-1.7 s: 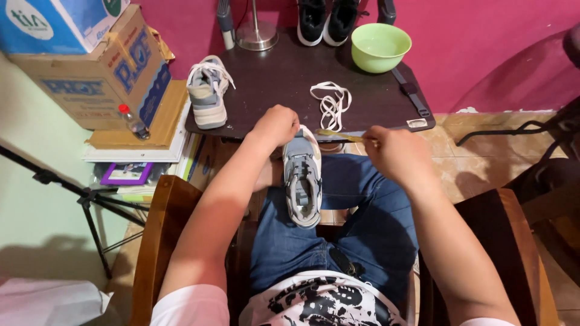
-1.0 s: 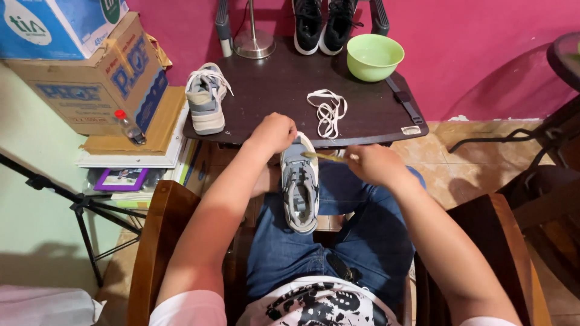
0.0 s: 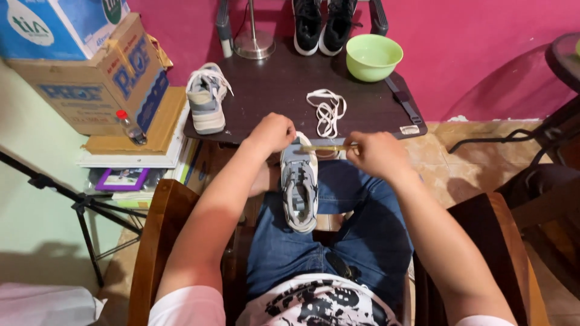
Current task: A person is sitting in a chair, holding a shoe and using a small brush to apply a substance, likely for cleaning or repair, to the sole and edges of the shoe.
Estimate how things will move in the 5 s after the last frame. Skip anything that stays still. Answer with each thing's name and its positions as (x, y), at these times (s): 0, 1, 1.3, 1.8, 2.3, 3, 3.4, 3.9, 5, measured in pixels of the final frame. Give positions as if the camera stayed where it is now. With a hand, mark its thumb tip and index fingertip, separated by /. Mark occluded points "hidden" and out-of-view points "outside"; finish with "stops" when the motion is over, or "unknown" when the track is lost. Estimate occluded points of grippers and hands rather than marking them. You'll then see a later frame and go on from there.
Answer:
yellow toothbrush: (325, 148) (322, 149) (300, 160) (324, 155) (303, 158) (361, 177) (336, 146) (331, 145) (321, 168)
left hand: (292, 135)/(292, 138) (291, 137)/(290, 140) (292, 139)/(292, 141) (292, 139)/(291, 142) (292, 142)/(291, 144) (291, 141)/(291, 144) (295, 151)/(293, 150) (289, 171)/(272, 158) (312, 222)/(279, 185)
right hand: (347, 151)/(349, 147) (344, 155)/(343, 154) (324, 163)/(323, 161) (346, 161)/(344, 158) (329, 165)/(328, 164) (371, 173)/(372, 171) (359, 162)/(355, 154) (352, 157)/(349, 150) (344, 176)/(340, 171)

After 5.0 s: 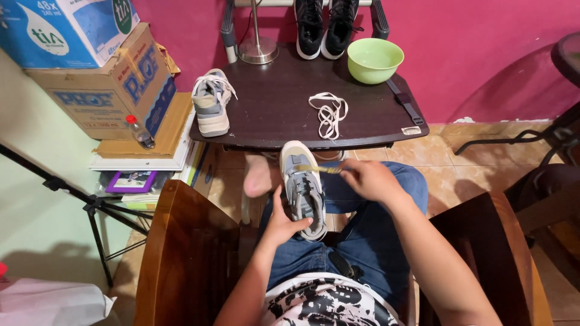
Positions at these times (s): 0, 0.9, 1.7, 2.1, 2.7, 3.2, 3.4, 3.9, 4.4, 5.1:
yellow toothbrush: (320, 168) (322, 177) (334, 182) (324, 195) (329, 184) (330, 182) (330, 174) (320, 175) (323, 186) (324, 174)
left hand: (312, 222)/(279, 185) (309, 217)/(270, 186) (317, 222)/(279, 191) (324, 224)/(285, 191) (326, 223)/(288, 192) (322, 223)/(286, 192) (320, 223)/(284, 193) stops
right hand: (343, 176)/(339, 171) (343, 194)/(339, 187) (355, 200)/(351, 194) (351, 196)/(346, 190) (354, 191)/(349, 188) (354, 182)/(353, 180) (354, 175)/(352, 173) (331, 160)/(339, 155) (333, 166)/(341, 164) (337, 162)/(352, 165)

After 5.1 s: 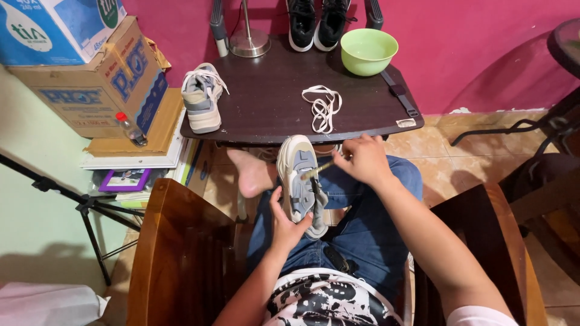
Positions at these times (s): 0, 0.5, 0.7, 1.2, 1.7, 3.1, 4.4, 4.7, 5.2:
unlaced grey and white sneaker: (301, 184) (302, 184) (302, 184) (305, 184) (305, 184) (303, 185) (294, 143) (306, 143) (310, 142)
yellow toothbrush: (319, 169) (323, 167) (322, 167) (317, 169) (316, 177) (324, 176) (321, 142) (326, 152) (331, 153)
left hand: (312, 217)/(279, 187) (314, 217)/(280, 187) (314, 217)/(281, 187) (319, 218)/(282, 188) (323, 219)/(283, 188) (322, 219)/(283, 187) (301, 173)/(275, 144) (307, 172)/(286, 139) (315, 168)/(290, 138)
right hand: (332, 157)/(347, 159) (336, 155)/(350, 158) (335, 155)/(349, 157) (330, 160)/(345, 161) (327, 166)/(343, 169) (337, 169)/(350, 171) (344, 143)/(346, 144) (350, 148)/(351, 149) (352, 151)/(356, 157)

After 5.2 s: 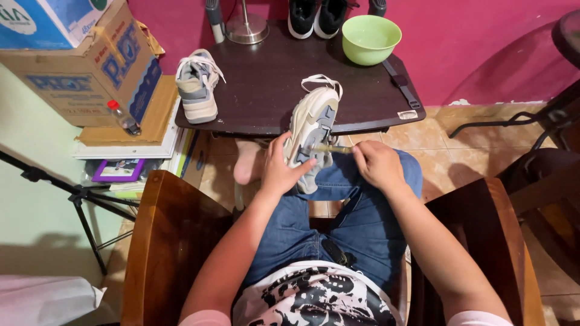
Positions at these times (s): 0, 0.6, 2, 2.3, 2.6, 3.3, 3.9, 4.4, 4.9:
yellow toothbrush: (333, 149) (335, 147) (328, 147) (324, 148) (324, 146) (340, 141) (331, 148) (328, 147) (317, 149)
left hand: (316, 164)/(290, 132) (300, 149)/(296, 147) (301, 144)/(298, 145) (299, 142)/(297, 144) stops
right hand: (355, 147)/(359, 152) (354, 148)/(359, 154) (351, 140)/(358, 141) (345, 141)/(353, 138) (345, 137)/(354, 135) (362, 138)/(369, 138) (357, 142)/(360, 143) (350, 141)/(358, 142) (333, 136)/(345, 131)

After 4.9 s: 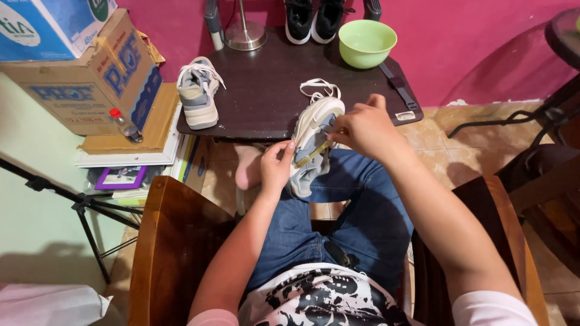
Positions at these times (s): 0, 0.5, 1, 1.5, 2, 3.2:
yellow toothbrush: (314, 154) (313, 143) (321, 152) (325, 148) (327, 142) (327, 136)
left hand: (295, 143)/(294, 146) (296, 145)/(295, 147) (288, 142)/(293, 144) (276, 145)/(282, 147) (273, 143)/(277, 147) (311, 165)/(286, 144)
right hand: (329, 141)/(341, 135) (326, 133)/(336, 127) (342, 134)/(350, 131) (345, 147)/(349, 148) (346, 145)/(350, 147) (340, 140)/(344, 142)

